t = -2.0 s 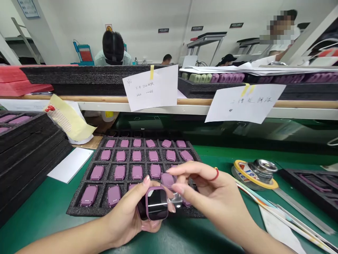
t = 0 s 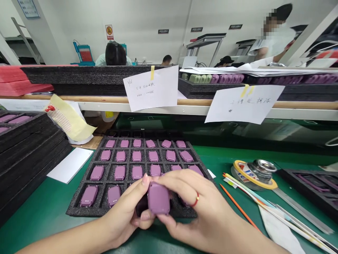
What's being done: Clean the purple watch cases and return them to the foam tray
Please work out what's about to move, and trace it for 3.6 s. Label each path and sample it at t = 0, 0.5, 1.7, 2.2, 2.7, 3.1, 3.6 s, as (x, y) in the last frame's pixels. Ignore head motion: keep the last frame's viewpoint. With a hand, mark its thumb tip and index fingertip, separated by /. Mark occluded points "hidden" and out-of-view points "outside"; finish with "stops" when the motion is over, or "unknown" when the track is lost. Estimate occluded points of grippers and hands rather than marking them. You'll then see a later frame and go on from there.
purple watch case: (158, 198) (166, 182) (186, 198) hidden hidden hidden hidden
purple watch case: (142, 206) (138, 174) (156, 199) (155, 201) (154, 200) (158, 208) (157, 198)
clear protective film: hidden hidden (181, 161) (161, 201) (155, 202) hidden hidden
left hand: (152, 172)/(159, 192) (136, 156)/(147, 166) (148, 172)/(172, 187) (149, 173)/(168, 190) (150, 173)/(169, 188) (154, 178)/(162, 196) (149, 170)/(158, 188)
right hand: (164, 203)/(156, 177) (169, 194)/(159, 177) (188, 176)/(190, 170) (175, 208)/(164, 211) (169, 222)/(150, 220) (153, 216)/(150, 185) (162, 200)/(155, 176)

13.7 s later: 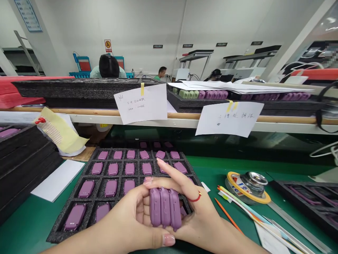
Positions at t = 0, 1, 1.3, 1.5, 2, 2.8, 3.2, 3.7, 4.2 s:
stack of three purple watch cases: (165, 208) (152, 216) (149, 210) (152, 214) (154, 224) (153, 222) (152, 224) (152, 225) (154, 221)
small white sponge: (205, 187) (205, 187) (206, 183) (210, 177) (154, 214) (153, 224) (152, 232) (155, 219) (202, 185)
left hand: (179, 244)/(170, 197) (172, 235)/(159, 200) (165, 227)/(156, 197) (170, 237)/(161, 202) outside/(166, 206) (168, 252)/(165, 213) (167, 248)/(166, 212) outside/(165, 215) (167, 251)/(163, 211)
right hand: (151, 235)/(160, 161) (229, 214)/(218, 200) (205, 184)/(203, 178) (207, 179)/(204, 175) (158, 218)/(146, 210) (156, 227)/(153, 227) (155, 224)/(155, 231) (155, 220)/(156, 229) (203, 188)/(200, 185)

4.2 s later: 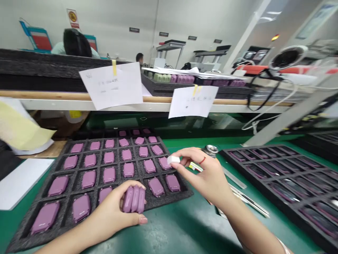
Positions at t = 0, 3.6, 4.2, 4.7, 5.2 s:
stack of three purple watch cases: (134, 200) (130, 188) (127, 192) (129, 203) (131, 207)
small white sponge: (173, 160) (190, 183) stops
white cleaning cloth: (222, 210) (187, 155) (204, 179) stops
left hand: (146, 219)/(143, 189) (146, 196)/(136, 175) (142, 207)/(134, 175) (152, 226)/(125, 164) (147, 218)/(144, 185)
right hand: (173, 162)/(172, 160) (176, 154)/(180, 155) (131, 207)/(115, 163) (122, 215)/(111, 181) (132, 224)/(125, 160)

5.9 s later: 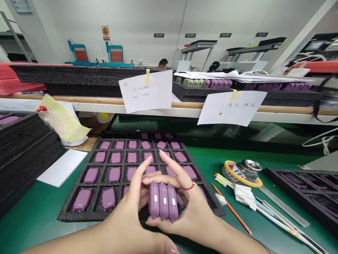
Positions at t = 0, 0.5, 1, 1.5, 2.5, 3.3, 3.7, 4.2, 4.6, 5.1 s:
stack of three purple watch cases: (163, 202) (162, 204) (161, 208) (162, 207) (159, 218) (153, 208) (154, 215) (155, 221) (158, 206) (158, 206)
left hand: (180, 253)/(150, 160) (177, 236)/(170, 191) (164, 204)/(169, 192) (172, 232)/(165, 191) (149, 186)/(167, 197) (173, 227)/(164, 193) (172, 223)/(168, 199) (174, 233)/(174, 213) (170, 239)/(160, 175) (149, 193)/(168, 179)
right hand: (146, 226)/(162, 151) (147, 224)/(160, 155) (148, 221)/(159, 160) (151, 235)/(159, 161) (145, 228)/(153, 169) outside/(157, 180) (175, 184)/(152, 158) (144, 251)/(143, 170) (145, 233)/(151, 160) (147, 216)/(151, 157)

